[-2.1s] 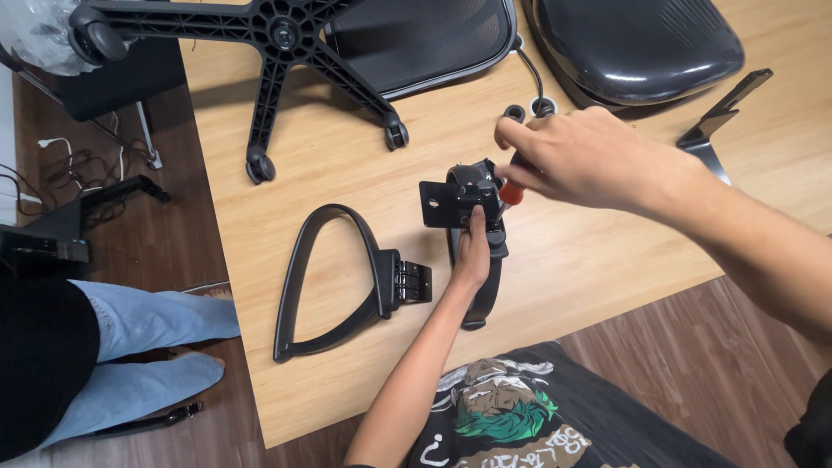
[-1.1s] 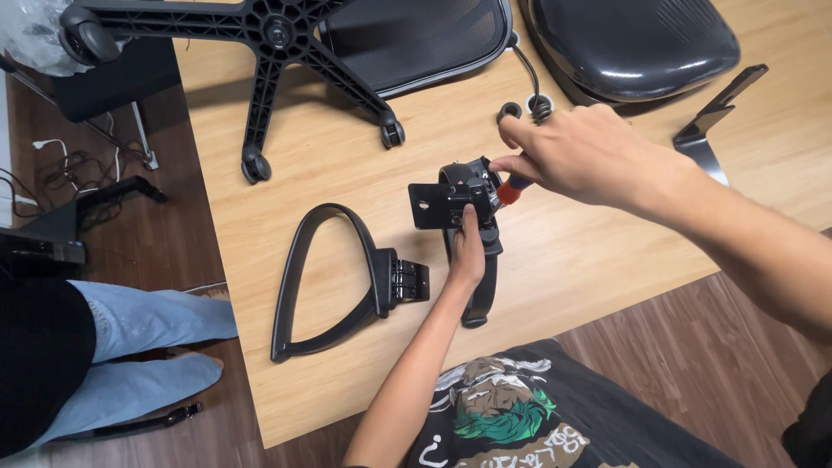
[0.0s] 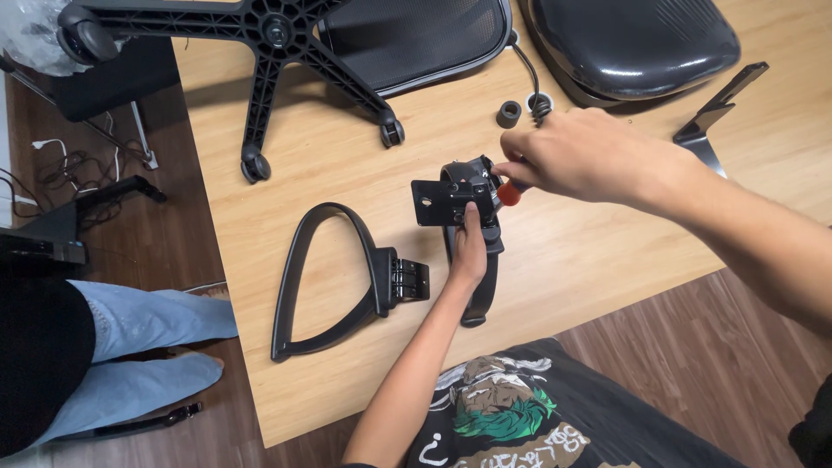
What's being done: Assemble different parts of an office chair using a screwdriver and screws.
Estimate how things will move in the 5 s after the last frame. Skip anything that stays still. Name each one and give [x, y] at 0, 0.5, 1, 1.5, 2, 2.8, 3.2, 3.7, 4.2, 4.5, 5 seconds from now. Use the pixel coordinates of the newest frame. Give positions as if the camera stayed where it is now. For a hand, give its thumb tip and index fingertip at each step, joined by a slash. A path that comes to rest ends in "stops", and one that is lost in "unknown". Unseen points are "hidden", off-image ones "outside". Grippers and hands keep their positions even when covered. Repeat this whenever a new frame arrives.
left hand: [471, 203]/[491, 197] [471, 204]/[491, 199] [471, 204]/[490, 201] [475, 204]/[496, 200] [470, 203]/[490, 199] [474, 203]/[491, 197] [470, 202]/[485, 194] [477, 203]/[497, 200] [481, 204]/[501, 201] [472, 208]/[486, 208] [482, 205]/[500, 212]
right hand: [502, 173]/[528, 161] [507, 157]/[519, 133] [520, 167]/[512, 140] [516, 172]/[497, 113] [521, 169]/[501, 144] [499, 158]/[526, 146] [529, 182]/[517, 160] [529, 178]/[519, 149] [527, 188]/[524, 149] [516, 194]/[530, 161] [528, 196]/[522, 155]

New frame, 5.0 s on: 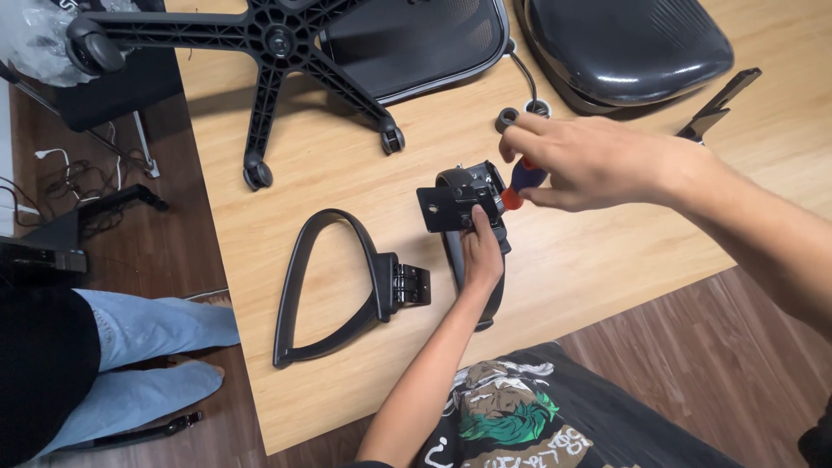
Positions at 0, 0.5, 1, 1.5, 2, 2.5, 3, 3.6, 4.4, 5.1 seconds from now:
orange and blue screwdriver: [514, 196] [513, 199] [522, 203] [502, 205] [501, 209] [494, 205] [484, 182] [471, 150] [489, 164] [491, 161]
black loop armrest with bracket: [474, 237] [474, 234] [475, 234] [472, 232] [470, 229] [469, 234] [472, 230] [456, 240] [458, 239] [463, 239]
left hand: [479, 206]/[498, 213] [476, 207]/[496, 222] [487, 207]/[498, 206] [472, 200]/[488, 209] [467, 202]/[487, 206] [471, 204]/[487, 215] [475, 204]/[484, 205] [446, 212]/[457, 212] [488, 227]/[480, 222] [497, 234]/[489, 238]
right hand: [524, 196]/[517, 156] [510, 199]/[533, 166] [512, 190]/[541, 185] [503, 208]/[513, 178] [494, 199]/[509, 175] [500, 198]/[517, 181] [492, 197]/[505, 176] [478, 154]/[513, 131] [498, 171]/[499, 142] [503, 168]/[496, 139]

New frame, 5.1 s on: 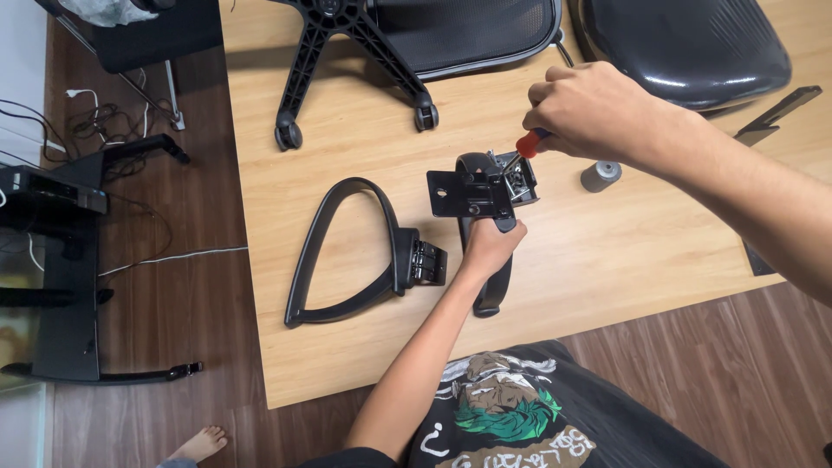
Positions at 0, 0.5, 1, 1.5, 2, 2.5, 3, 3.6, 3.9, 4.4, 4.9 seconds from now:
orange and blue screwdriver: [528, 146] [526, 150] [538, 154] [540, 146] [512, 84] [455, 112] [455, 141] [467, 199] [469, 224] [457, 231] [451, 232]
black loop armrest with bracket: [485, 224] [486, 223] [487, 222] [483, 221] [435, 213] [347, 218] [350, 196] [366, 221] [374, 225] [360, 229] [356, 231]
left hand: [520, 223]/[512, 226] [525, 231]/[516, 230] [525, 232]/[515, 220] [521, 229]/[511, 217] [478, 187]/[468, 172] [419, 200]/[403, 196] [412, 207]/[403, 166] [422, 221]/[424, 198] [432, 234]/[435, 212] [424, 218]/[402, 192] [413, 230]/[415, 233]
right hand: [539, 154]/[536, 124] [548, 136]/[516, 131] [551, 145]/[558, 138] [563, 141]/[555, 133] [527, 114]/[526, 88] [441, 160]/[429, 103] [440, 163]/[447, 162] [449, 204]/[456, 213] [452, 227]/[456, 237] [440, 236]/[444, 242] [435, 245]/[436, 244]

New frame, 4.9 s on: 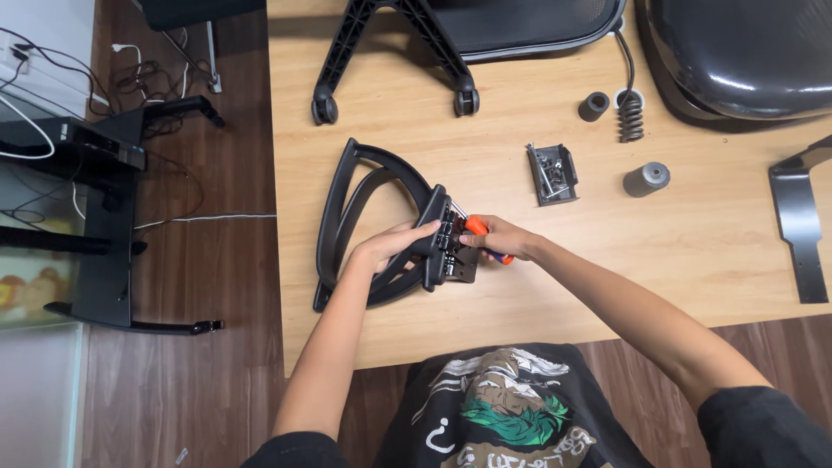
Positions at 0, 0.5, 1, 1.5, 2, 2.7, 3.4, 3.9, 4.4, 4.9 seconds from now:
orange and blue screwdriver: [477, 227] [506, 215] [609, 223] [735, 237] [758, 268] [761, 268] [773, 274] [772, 265] [773, 261] [773, 257]
black loop armrest with bracket: [380, 218] [417, 229] [493, 243] [623, 195] [692, 184] [688, 189] [703, 193] [706, 185] [705, 184] [706, 178]
black loop armrest with bracket: [387, 242] [449, 242] [574, 254] [723, 196] [779, 185] [755, 189] [727, 192] [719, 185] [705, 179] [700, 176]
left hand: [438, 223]/[440, 225] [483, 223]/[480, 217] [593, 249]/[568, 225] [714, 260]/[708, 225] [737, 268]/[732, 268] [745, 263]/[722, 251] [624, 139]/[636, 133] [644, 182]/[650, 149] [646, 171]/[645, 140] [641, 171]/[647, 148]
right hand: [459, 240]/[460, 238] [495, 218]/[492, 224] [587, 226]/[591, 236] [735, 218]/[710, 237] [774, 239]/[736, 252] [770, 236]/[753, 253] [789, 236]/[771, 250] [784, 232]/[761, 244] [784, 230]/[767, 243] [785, 224]/[762, 237]

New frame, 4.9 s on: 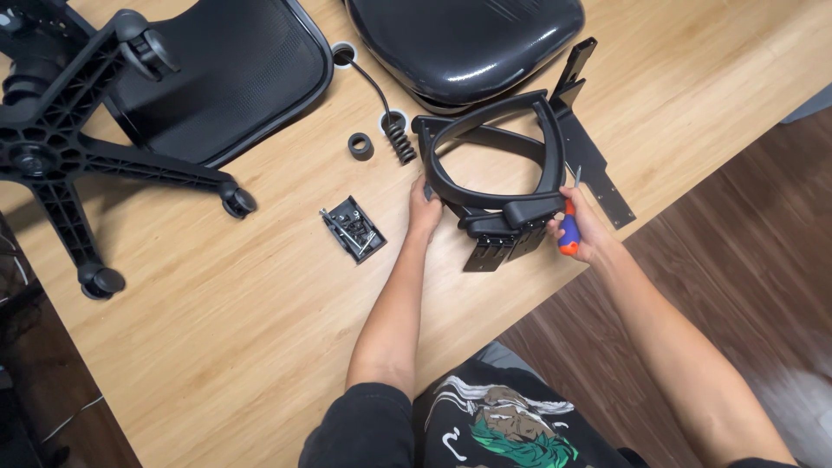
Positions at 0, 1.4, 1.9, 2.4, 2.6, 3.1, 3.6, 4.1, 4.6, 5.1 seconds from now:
orange and blue screwdriver: [569, 217] [576, 203] [457, 221] [287, 321] [267, 346] [269, 330] [308, 305] [299, 307] [267, 289] [267, 289]
black loop armrest with bracket: [501, 162] [502, 173] [474, 170] stops
black loop armrest with bracket: [477, 179] [444, 190] stops
black wheeled chair base with column: [31, 159] [31, 159] [31, 159] [31, 159] [31, 159] [31, 159] [31, 159] [31, 159] [31, 159] [95, 144]
gray cylindrical knob: [430, 191] [403, 208] [363, 226] stops
small black tray of screws: [354, 229] [354, 229] [333, 253] [268, 277] stops
left hand: [440, 189]/[434, 167] [411, 214]/[400, 191] [363, 246]/[356, 227] [305, 275]/[312, 264] [300, 290]/[305, 283] [276, 308]/[279, 297] [281, 313]/[287, 305] [279, 317]/[284, 310] [225, 284]/[230, 277] [16, 187]/[13, 165]
right hand: [562, 187]/[555, 202] [552, 196]/[566, 206] [457, 206]/[462, 203] [323, 291]/[326, 276] [305, 320]/[302, 299] [306, 316]/[303, 291] [326, 274]/[324, 249] [312, 269]/[306, 242] [132, 192]/[134, 186] outside

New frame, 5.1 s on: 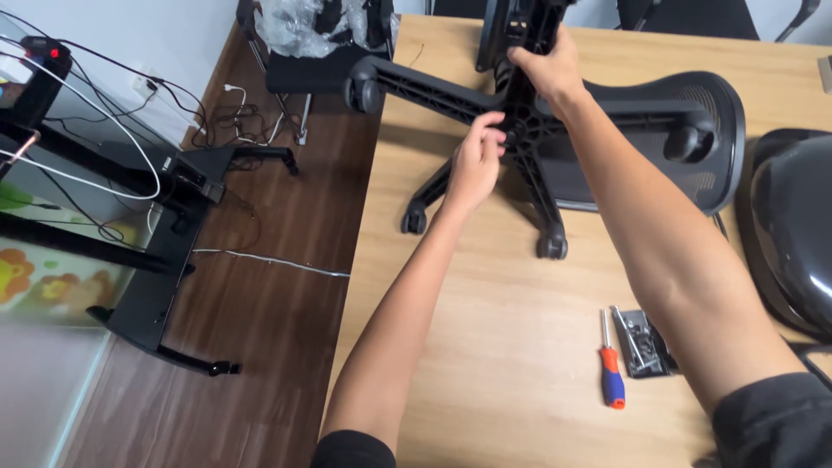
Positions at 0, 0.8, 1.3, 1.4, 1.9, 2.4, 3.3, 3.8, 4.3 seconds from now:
black wheeled chair base with column: [516, 127] [504, 198] [512, 275] [515, 292] [531, 341] [507, 345] [507, 372] [513, 397] [517, 434]
left hand: [493, 134]/[501, 118] [567, 101]/[557, 42] [593, 237]/[585, 166] [601, 262]/[595, 200] [632, 432]/[649, 388] [631, 441]/[610, 407] [617, 338]/[595, 320] [580, 359]/[593, 309] [498, 227]/[500, 209]
right hand: [512, 46]/[530, 25] [499, 113]/[516, 98] [512, 215]/[534, 187] [503, 251]/[528, 212] [550, 364]/[581, 334] [522, 348]/[539, 330] [503, 322]/[518, 316] [508, 352]/[520, 339] [519, 423]/[533, 405]

